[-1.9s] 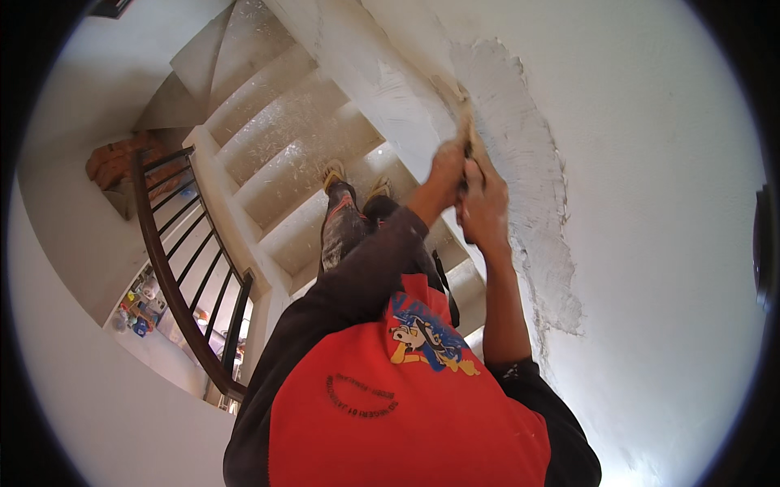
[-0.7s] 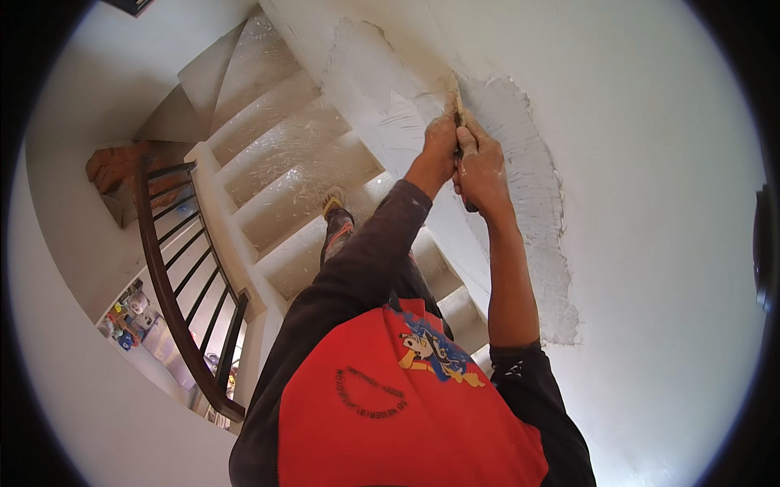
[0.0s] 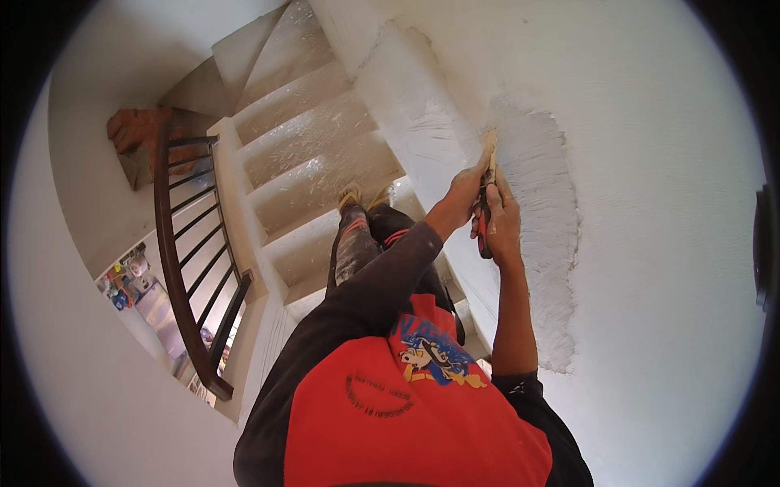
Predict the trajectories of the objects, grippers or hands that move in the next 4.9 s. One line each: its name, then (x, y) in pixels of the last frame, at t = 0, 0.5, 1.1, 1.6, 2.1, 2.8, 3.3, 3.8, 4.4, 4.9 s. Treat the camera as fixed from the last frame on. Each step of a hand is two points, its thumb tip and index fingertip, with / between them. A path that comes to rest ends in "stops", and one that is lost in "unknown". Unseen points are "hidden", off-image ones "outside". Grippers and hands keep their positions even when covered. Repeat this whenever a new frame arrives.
putty knife with red and black handle: (486, 189) (483, 176) (477, 181) (478, 195) (479, 210) (480, 173) (484, 181) (481, 173) (484, 169) (481, 162)
left hand: (480, 149)/(491, 177) (472, 141)/(489, 158) (476, 144)/(482, 174) (477, 157)/(481, 182) (473, 171)/(485, 196) (474, 138)/(488, 166) (481, 151)/(496, 173) (473, 139)/(487, 162) (476, 134)/(488, 161) (478, 131)/(488, 157)
right hand: (491, 185)/(488, 168) (480, 172)/(484, 154) (477, 178)/(477, 160) (481, 200)/(481, 176) (481, 213)/(476, 193) (481, 172)/(472, 160) (486, 183)/(479, 167) (479, 173)/(472, 162) (483, 162)/(473, 154) (480, 158)/(471, 160)

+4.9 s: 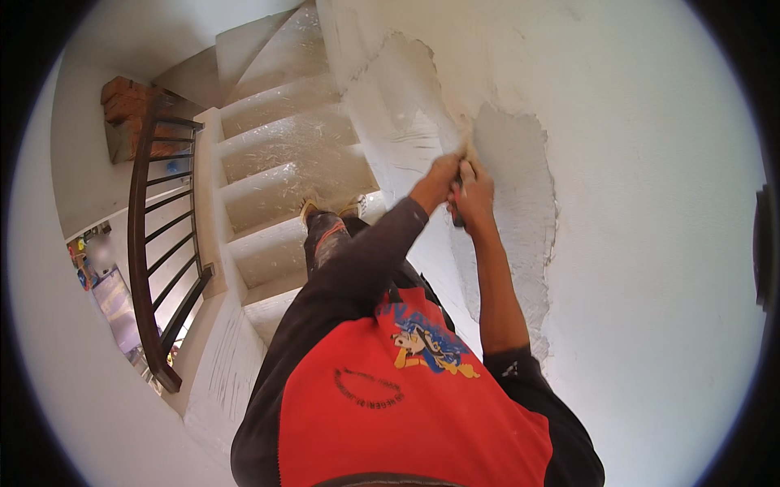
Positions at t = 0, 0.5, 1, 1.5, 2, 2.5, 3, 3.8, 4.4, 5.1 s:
putty knife with red and black handle: (463, 168) (463, 153) (479, 167) (470, 148) (473, 173) (467, 178) (458, 171) (452, 160) (451, 144) (462, 150)
left hand: (463, 142)/(469, 167) (473, 132)/(482, 160) (474, 126)/(485, 155) (473, 118)/(484, 140) (470, 137)/(480, 164) (467, 148)/(476, 170) (465, 145)/(474, 167) (460, 138)/(471, 156) (455, 117)/(467, 138) (468, 122)/(482, 149)
right hand: (465, 162)/(455, 163) (469, 153)/(458, 150) (477, 155)/(465, 153) (475, 143)/(464, 138) (475, 168)/(467, 159) (466, 167)/(458, 162) (462, 165)/(460, 154) (455, 158)/(453, 145) (452, 139)/(447, 128) (463, 145)/(459, 136)

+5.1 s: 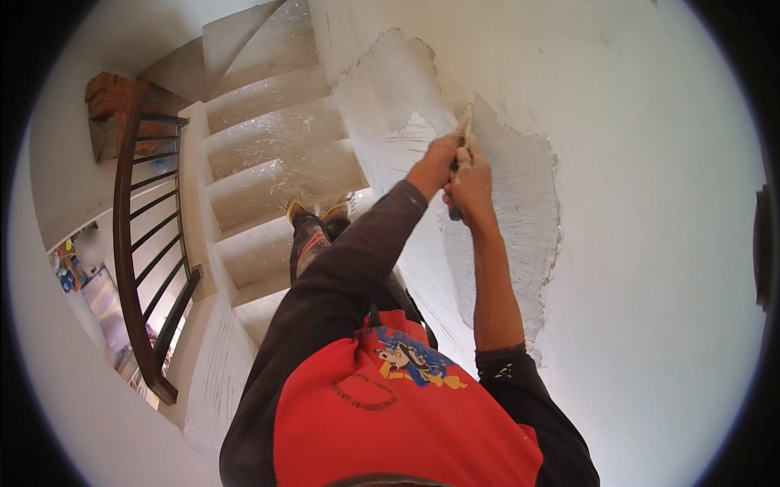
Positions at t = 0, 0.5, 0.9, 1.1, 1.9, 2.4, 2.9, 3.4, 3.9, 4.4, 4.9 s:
putty knife with red and black handle: (461, 157) (468, 148) (456, 126) (464, 148) (492, 161) (500, 213) (513, 210) (498, 181) (500, 176) (498, 175) (485, 161)
left hand: (468, 128)/(480, 154) (474, 107)/(484, 133) (466, 100)/(475, 123) (469, 112)/(476, 135) (488, 117)/(500, 147) (506, 167)/(509, 200) (512, 146)/(510, 180) (501, 139)/(510, 165) (504, 134)/(508, 168) (497, 131)/(504, 162) (488, 117)/(495, 148)
right hand: (464, 154)/(459, 143) (472, 146)/(465, 134) (461, 124)/(452, 109) (465, 141)/(460, 127) (501, 164)/(493, 145) (512, 212)/(505, 193) (520, 194)/(509, 177) (507, 180)/(495, 165) (506, 174)/(495, 161) (502, 167)/(491, 153) (492, 154)/(486, 138)

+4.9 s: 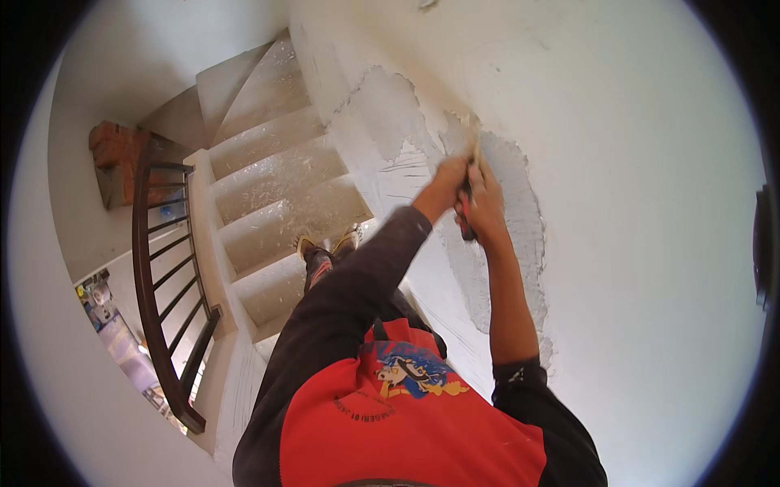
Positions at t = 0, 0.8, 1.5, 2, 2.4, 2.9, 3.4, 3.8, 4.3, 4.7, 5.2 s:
putty knife with red and black handle: (469, 174) (476, 182) (420, 255) (440, 206) (439, 197) (442, 199) (441, 195) (441, 210) (438, 223) (432, 203) (409, 200)
left hand: (466, 136)/(478, 162) (473, 135)/(480, 159) (414, 230)/(422, 249) (436, 178)/(444, 200) (440, 171)/(448, 194) (443, 174)/(450, 200) (443, 174)/(449, 197) (438, 185)/(446, 209) (434, 195)/(443, 215) (430, 178)/(435, 190) (412, 190)/(420, 204)
right hand: (472, 167)/(466, 155) (479, 164)/(474, 147) (426, 257)/(426, 240) (443, 194)/(437, 193) (440, 185)/(435, 180) (446, 190)/(437, 188) (443, 189)/(435, 189) (444, 202)/(436, 198) (440, 219)/(439, 205) (430, 206)/(435, 188) (408, 206)/(417, 196)

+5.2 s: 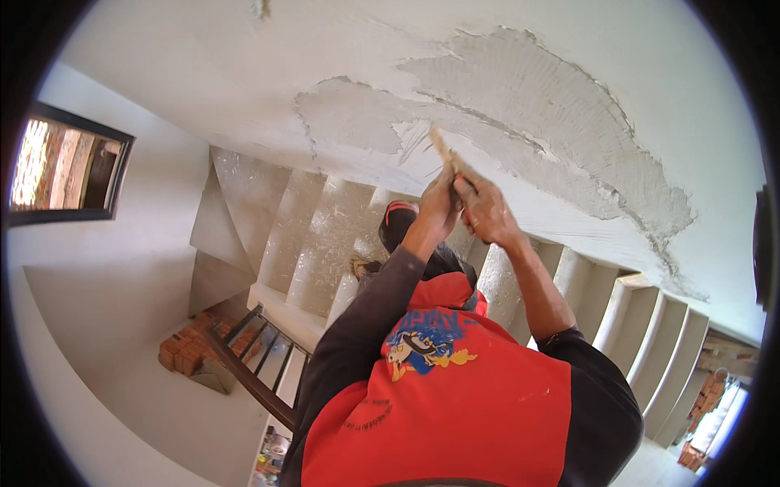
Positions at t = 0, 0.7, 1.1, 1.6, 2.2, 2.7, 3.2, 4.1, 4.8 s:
putty knife with red and black handle: (453, 174) (465, 129) (462, 123) (454, 125) (428, 124) (479, 144) (462, 146) (444, 138) (472, 149)
left hand: (446, 162)/(466, 166) (454, 112)/(479, 117) (441, 106)/(471, 119) (435, 102)/(462, 108) (413, 105)/(439, 105) (461, 129)/(489, 137) (451, 125)/(478, 135) (440, 121)/(470, 135) (457, 132)/(481, 147)
right hand: (461, 183)/(457, 163) (469, 121)/(459, 116) (460, 120)/(448, 107) (450, 120)/(439, 109) (434, 134)/(427, 129) (480, 144)/(469, 139) (463, 142)/(453, 140) (454, 138)/(448, 140) (472, 148)/(462, 140)

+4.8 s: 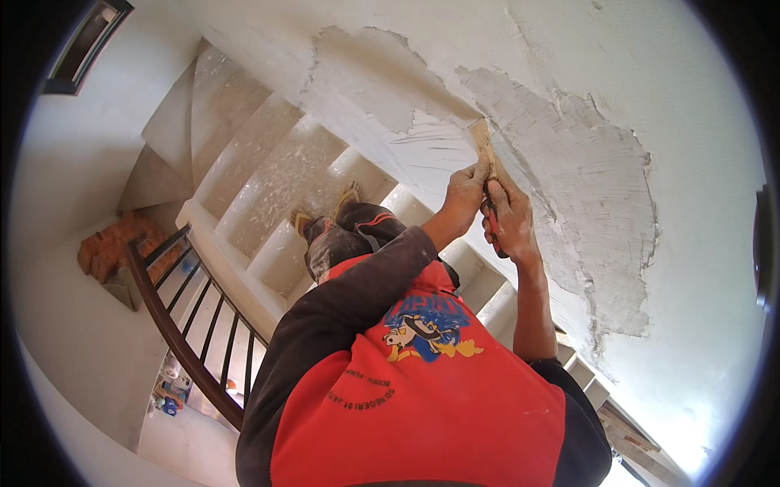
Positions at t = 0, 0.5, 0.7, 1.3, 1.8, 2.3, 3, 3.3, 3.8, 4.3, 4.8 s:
putty knife with red and black handle: (490, 183) (498, 183) (483, 161) (492, 174) (490, 170) (491, 164) (489, 165) (483, 157) (448, 132) (483, 151) (478, 151)
left hand: (484, 157)/(498, 182) (489, 157)/(508, 181) (473, 133)/(494, 160) (485, 147)/(502, 173) (479, 135)/(500, 161) (482, 132)/(500, 161) (484, 132)/(502, 159) (473, 125)/(493, 154) (439, 102)/(465, 128) (475, 123)/(496, 152) (461, 115)/(483, 143)
right hand: (495, 185)/(486, 168) (503, 187)/(492, 174) (489, 162)/(477, 153) (497, 174)/(485, 164) (496, 164)/(484, 145) (494, 162)/(482, 151) (491, 159)/(481, 157) (484, 153)/(474, 144) (453, 126)/(444, 126) (488, 148)/(474, 143) (480, 147)/(469, 135)

